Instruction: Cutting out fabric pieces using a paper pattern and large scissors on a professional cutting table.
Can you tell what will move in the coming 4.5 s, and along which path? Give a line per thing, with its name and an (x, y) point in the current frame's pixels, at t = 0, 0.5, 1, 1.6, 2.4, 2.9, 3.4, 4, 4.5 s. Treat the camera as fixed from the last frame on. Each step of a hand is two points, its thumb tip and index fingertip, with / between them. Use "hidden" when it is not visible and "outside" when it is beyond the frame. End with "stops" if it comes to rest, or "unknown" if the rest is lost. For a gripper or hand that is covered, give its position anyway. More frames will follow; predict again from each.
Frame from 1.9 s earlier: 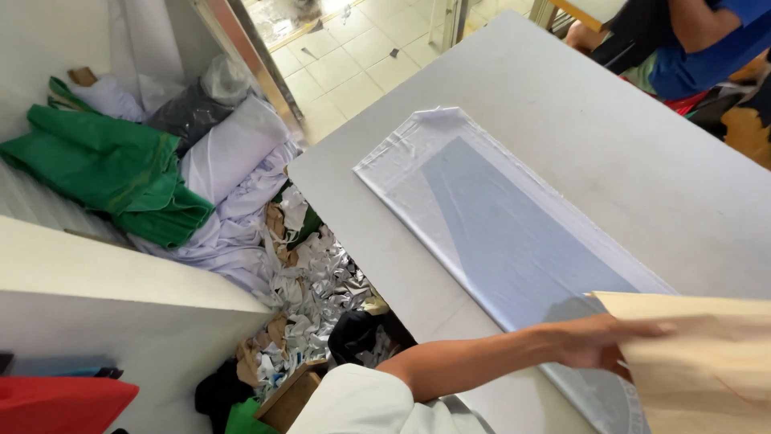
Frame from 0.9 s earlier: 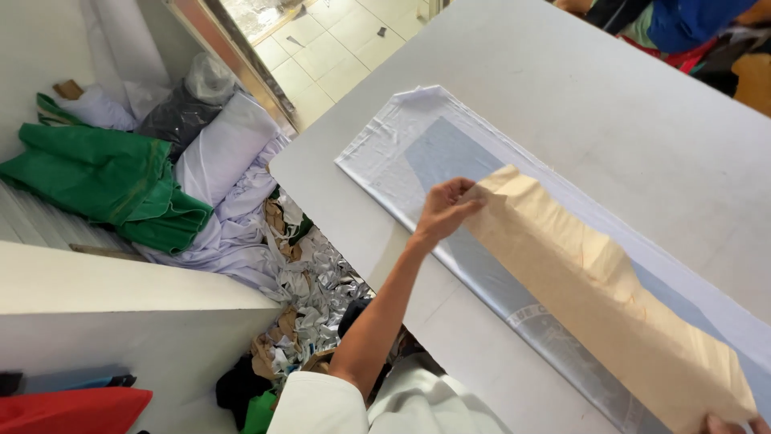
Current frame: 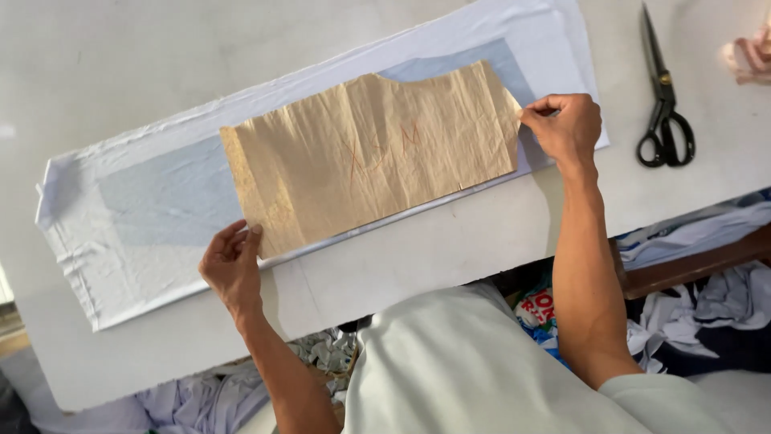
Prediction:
brown paper pattern: (373, 157) (397, 157) (399, 155) (402, 148) (400, 150) (398, 152) (396, 153) (398, 152) (410, 152)
left hand: (262, 225)/(247, 221) (276, 229)/(267, 227) (281, 231)/(271, 229) (282, 230)/(272, 227) (279, 229)/(269, 227) (279, 231)/(268, 228) (279, 232)/(271, 232) (279, 232)/(273, 229) (381, 109)/(374, 84)
right hand: (525, 113)/(528, 111) (540, 115)/(544, 118) (534, 115)/(546, 116) (536, 107)/(556, 109) (529, 112)/(550, 109) (532, 109)/(548, 109) (531, 111)/(545, 106) (537, 111)/(518, 90) (527, 115)/(514, 97)

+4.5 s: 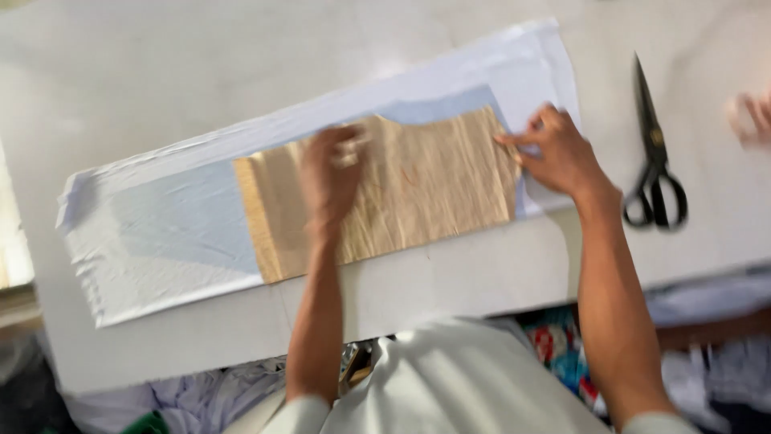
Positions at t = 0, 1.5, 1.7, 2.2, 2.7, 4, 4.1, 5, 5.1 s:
brown paper pattern: (388, 193) (365, 183) stops
large black scissors: (653, 154) (653, 154) (653, 154) (653, 154) (653, 154) (548, 302) (531, 312) (510, 274) (510, 274)
black ring weight: hidden (430, 117) (387, 161) (404, 181) (398, 178) stops
left hand: (364, 149)/(358, 126) (448, 148)/(445, 137) (407, 182)/(400, 175) (421, 205)/(415, 195) (467, 217)/(496, 175) (485, 207)/(503, 170) (486, 208)/(503, 171) (504, 217)/(509, 166) (504, 217)/(509, 165)
right hand: (517, 160)/(505, 142) (512, 163)/(498, 145) (516, 166)/(500, 147) (511, 162)/(496, 144) (509, 164)/(493, 143) (522, 343)/(562, 313) (508, 361)/(538, 325) (496, 330)/(515, 297) (496, 332)/(516, 298)

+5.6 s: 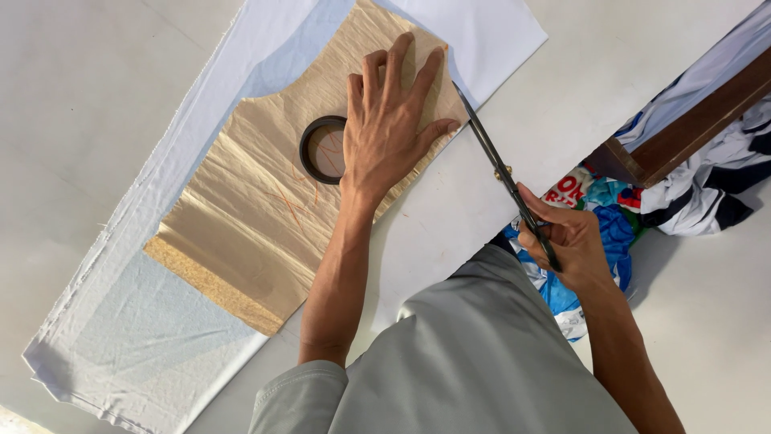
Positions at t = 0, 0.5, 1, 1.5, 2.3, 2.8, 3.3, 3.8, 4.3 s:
large black scissors: (504, 175) (497, 174) (492, 170) (485, 166) (470, 159) (462, 154) (456, 149) (457, 148) (480, 143)
left hand: (465, 122)/(436, 54) (464, 121)/(437, 52) (464, 122)/(438, 52) (458, 111)/(438, 52) (440, 105)/(438, 55) (438, 103)/(439, 53) (439, 102)/(437, 54) (441, 103)/(439, 55) (436, 111)/(421, 51)
right hand: (519, 236)/(519, 188) (509, 236)/(512, 187) (500, 234)/(506, 184) (488, 231)/(500, 178) (457, 227)/(480, 178) (443, 219)/(471, 173) (438, 212)/(464, 167) (439, 211)/(465, 165) (495, 207)/(492, 156)

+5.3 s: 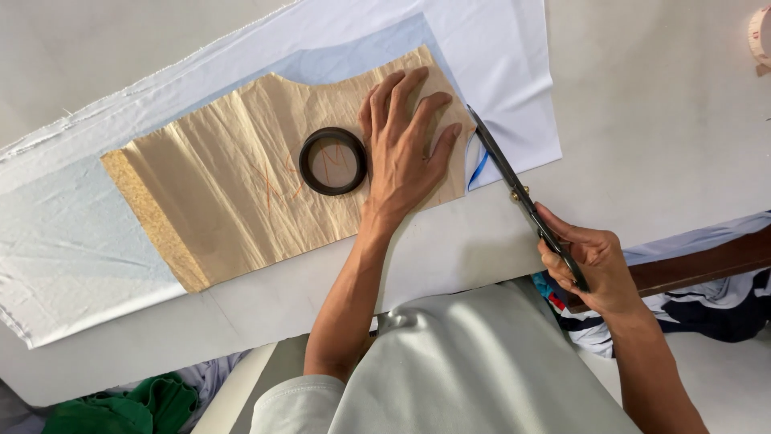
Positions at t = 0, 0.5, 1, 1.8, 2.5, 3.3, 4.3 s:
large black scissors: (522, 195) (521, 194) (522, 193) (511, 172) (506, 159) (489, 130) (469, 97)
left hand: (454, 125)/(448, 104) (457, 120)/(445, 99) (457, 119)/(445, 99) (428, 107)/(440, 91) (420, 111)/(434, 83) (426, 114)/(434, 81) (433, 113)/(436, 80)
right hand: (547, 258)/(539, 207) (540, 263)/(539, 206) (543, 266)/(540, 205) (532, 244)/(529, 186) (528, 236)/(524, 172) (523, 192)/(509, 144) (487, 169)/(488, 109)

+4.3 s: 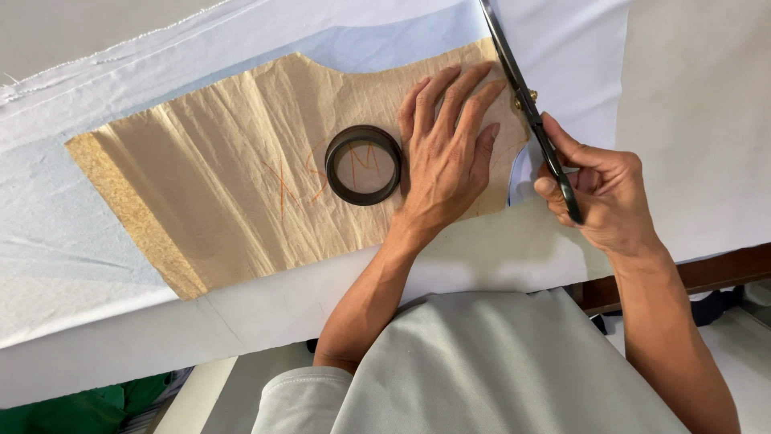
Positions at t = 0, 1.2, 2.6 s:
large black scissors: (528, 104) (519, 54) (658, 265)
left hand: (488, 121)/(499, 84) (488, 122)/(501, 100) (512, 313)/(513, 306)
right hand: (539, 189)/(545, 120) (521, 132)/(526, 61) (619, 319)/(665, 272)

